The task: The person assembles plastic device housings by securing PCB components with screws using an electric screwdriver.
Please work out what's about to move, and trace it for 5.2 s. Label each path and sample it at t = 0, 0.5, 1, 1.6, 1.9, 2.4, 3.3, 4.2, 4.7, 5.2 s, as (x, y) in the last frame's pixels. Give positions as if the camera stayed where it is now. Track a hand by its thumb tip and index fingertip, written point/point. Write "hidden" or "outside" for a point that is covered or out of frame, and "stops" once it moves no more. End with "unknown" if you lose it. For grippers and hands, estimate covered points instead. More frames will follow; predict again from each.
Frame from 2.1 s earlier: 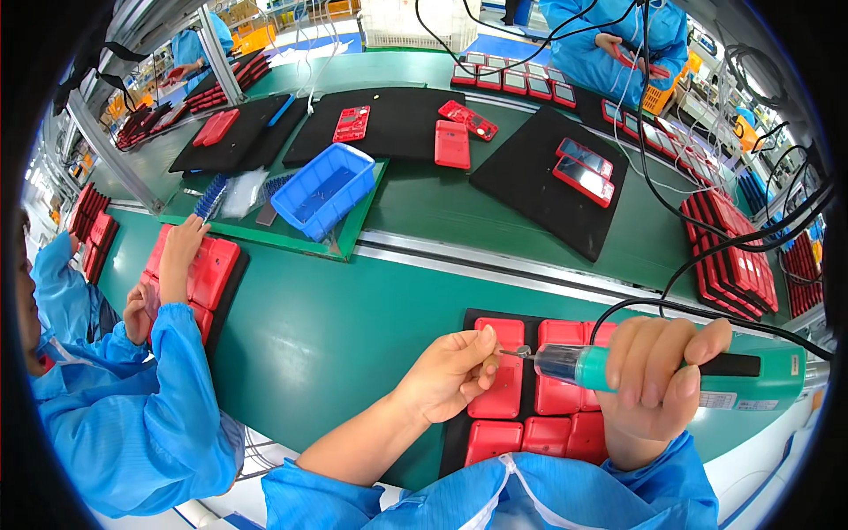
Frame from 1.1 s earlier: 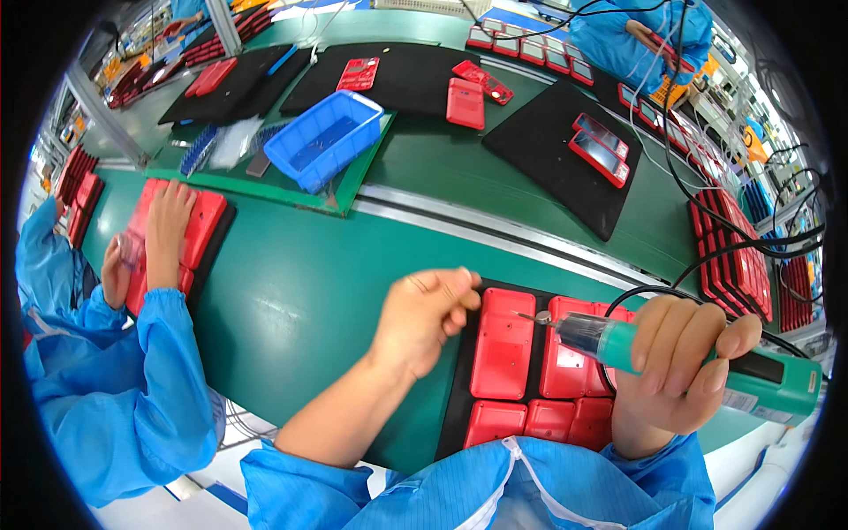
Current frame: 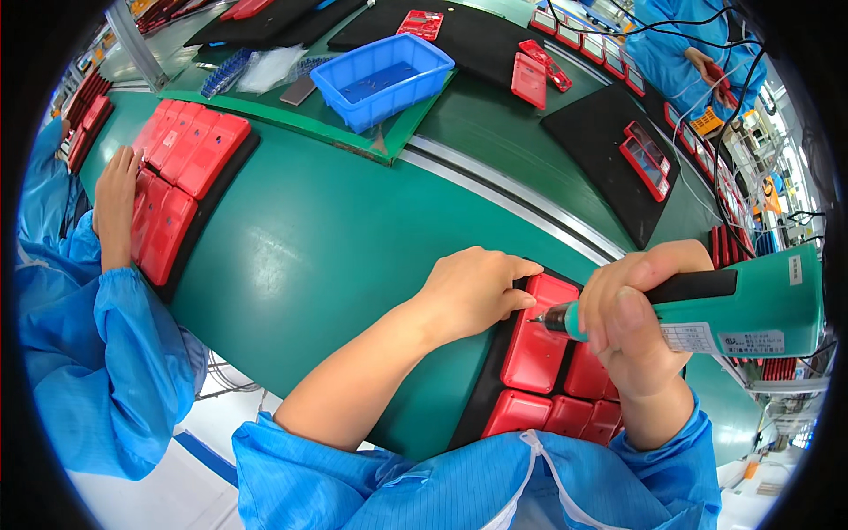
green electric screwdriver: (676, 307) (678, 308) (738, 361) (741, 414) (734, 417) (737, 402) (665, 447) (659, 458) (643, 402) (758, 412)
left hand: (528, 299)/(538, 269) (530, 305)/(531, 278) (530, 294)/(527, 288) (530, 312)/(537, 306) (537, 318)/(546, 313) (526, 326)/(559, 268) unknown
right hand: (621, 292)/(640, 265) (579, 289)/(609, 276) (718, 327)/(739, 316) (697, 391)/(739, 381) (691, 394)/(733, 384) (690, 392)/(729, 374) (618, 460)/(655, 434) (583, 458)/(625, 443) (530, 422)/(557, 403) (761, 404)/(765, 384)

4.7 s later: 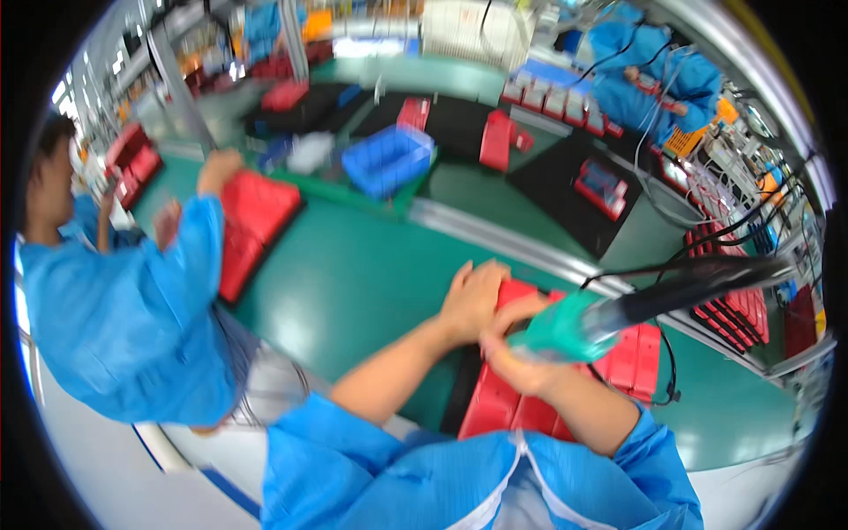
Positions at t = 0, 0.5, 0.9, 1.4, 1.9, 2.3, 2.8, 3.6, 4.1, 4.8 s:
green electric screwdriver: (563, 331) (724, 347) (763, 370) (761, 375) (755, 370) (751, 360) (734, 359) (733, 354) (735, 359) (734, 363)
blue plastic bin: (388, 160) (388, 160) (388, 160) (388, 160) (388, 160) (388, 160) (391, 165) (465, 194) (462, 195) (471, 195)
left hand: (517, 323)/(506, 276) (503, 300)/(495, 277) (461, 332)/(453, 310) (458, 381)/(450, 353) (477, 448)/(486, 412) (454, 379)/(442, 340) (381, 198)/(376, 181) (451, 199)/(450, 197) (434, 206)/(440, 209) (448, 164)/(447, 167)
right hand: (480, 348)/(495, 332) (716, 335)/(718, 319) (776, 355)/(778, 347) (788, 366)/(791, 359) (781, 355)/(783, 348) (773, 347)/(774, 346) (757, 343)/(759, 333) (755, 336)/(757, 328) (757, 340)/(758, 332) (757, 348)/(759, 343)

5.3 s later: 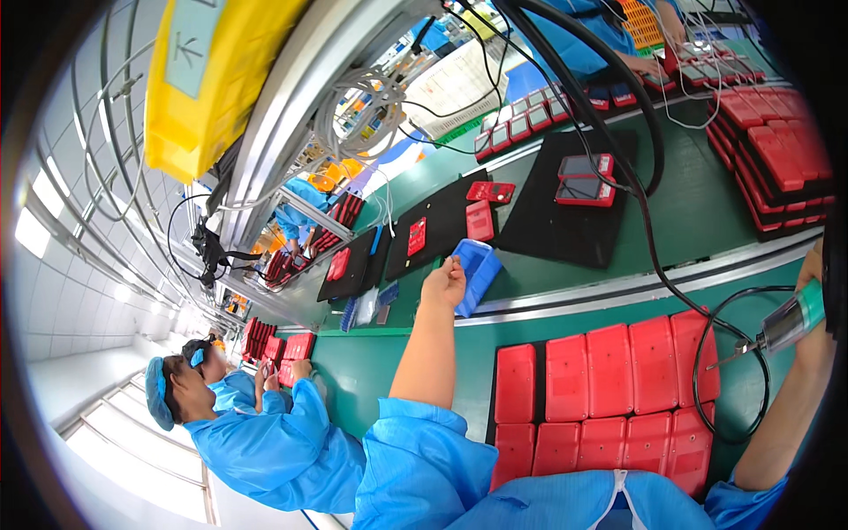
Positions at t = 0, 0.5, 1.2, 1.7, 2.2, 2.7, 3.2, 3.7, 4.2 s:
green electric screwdriver: (810, 300) (806, 308) (799, 302) (768, 316) (703, 345) (643, 392) (631, 397) (648, 390) (635, 394)
left hand: (447, 258)/(454, 258) (441, 261)/(440, 263) (518, 320)/(521, 324) (554, 370)/(570, 366) (574, 371)/(584, 381) (567, 376)/(577, 386) (573, 380)/(582, 392) (551, 362)/(565, 353) (539, 358)/(557, 354)

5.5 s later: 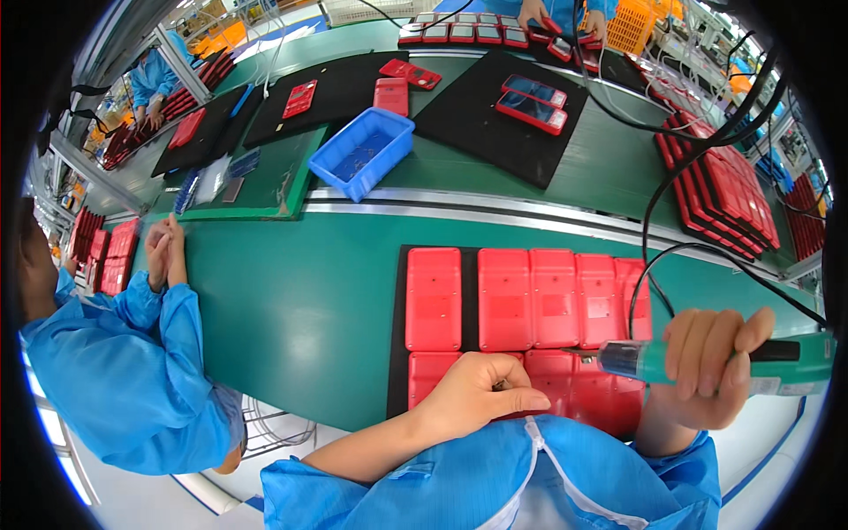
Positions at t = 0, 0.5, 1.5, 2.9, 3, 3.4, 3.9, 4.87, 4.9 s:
green electric screwdriver: (709, 364) (674, 384) (658, 370) (636, 309) (633, 298) (638, 278) (727, 334) (758, 370) (759, 371)
handful of small screws: (501, 386) hidden hidden hidden hidden hidden (502, 378) (562, 368) (564, 368)
left hand: (539, 401)/(525, 401) (520, 389)/(499, 383) (525, 390)/(513, 381) (382, 318)/(408, 314) (391, 313)/(418, 310) (416, 306)/(447, 307) (501, 332)/(519, 348) (564, 316)/(582, 340) (565, 316)/(583, 339)
right hand: (746, 362)/(744, 338) (673, 403)/(698, 361) (682, 386)/(687, 344) (575, 314)/(597, 282) (572, 297)/(595, 271) (531, 284)/(554, 276) (715, 331)/(716, 309) (732, 388)/(759, 360) (732, 389)/(759, 360)

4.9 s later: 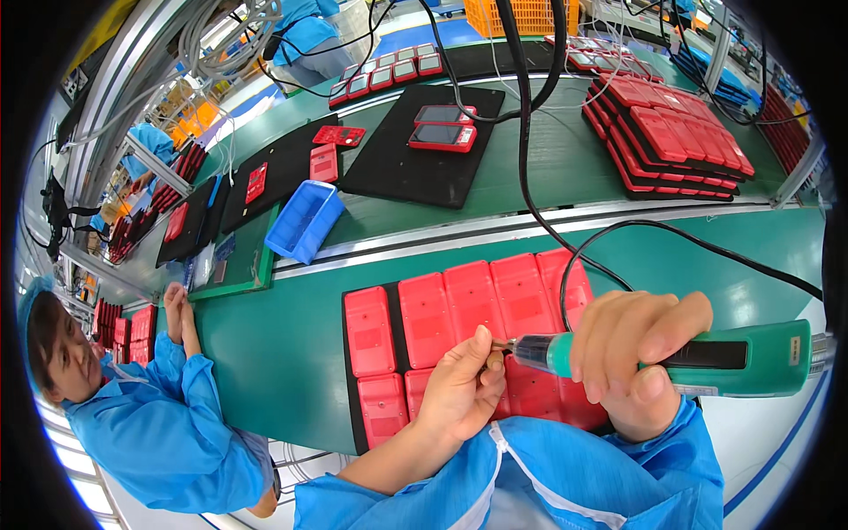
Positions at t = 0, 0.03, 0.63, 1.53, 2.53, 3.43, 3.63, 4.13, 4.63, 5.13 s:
green electric screwdriver: (662, 358) (664, 358) (649, 280) (620, 261) (709, 347) (706, 344) (705, 326) (696, 329) (701, 325) (683, 334)
handful of small screws: (480, 375) (482, 375) (476, 372) (478, 373) (513, 369) (514, 376) (511, 374) hidden hidden hidden
left hand: (473, 327)/(496, 346) (474, 326)/(498, 344) (467, 340)/(483, 336) (461, 337)/(491, 351) (511, 323)/(530, 342) (513, 332)/(529, 361) (510, 333)/(529, 356) (515, 337)/(531, 350) (519, 339)/(537, 361) (536, 353)/(539, 384)
right hand: (623, 385)/(654, 345) (624, 386)/(655, 345) (583, 280)/(600, 261) (531, 278)/(551, 277) (708, 357)/(713, 325) (656, 366)/(685, 329) (719, 342)/(714, 308) (711, 339)/(702, 307) (709, 323)/(704, 301) (719, 340)/(707, 308)

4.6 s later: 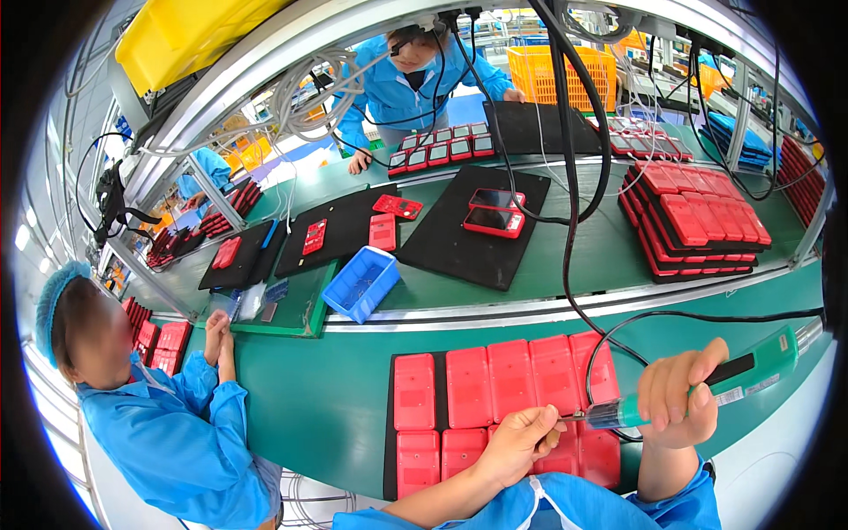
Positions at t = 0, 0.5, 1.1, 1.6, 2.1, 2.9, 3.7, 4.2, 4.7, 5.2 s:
green electric screwdriver: (696, 391) (680, 398) (708, 373) (692, 363) (687, 342) (732, 407) (737, 445) (718, 469) (713, 472) (706, 476)
handful of small screws: hidden hidden (543, 440) (541, 439) (541, 441) (558, 468) (562, 489) hidden hidden hidden
left hand: (548, 408)/(561, 427) (561, 419)/(561, 447) (547, 414)/(562, 411) (537, 406)/(551, 421) (541, 411)/(558, 418) (566, 433)/(573, 453) (590, 500)/(578, 497) (591, 504)/(577, 497) (592, 505)/(587, 496) (530, 429)/(556, 433)
right hand: (702, 388)/(700, 372) (707, 400)/(701, 377) (679, 374)/(691, 359) (655, 364)/(667, 347) (640, 341)/(653, 335) (728, 402)/(738, 378) (755, 444)/(755, 419) (720, 476)/(731, 448) (702, 495)/(717, 462) (692, 486)/(709, 465)

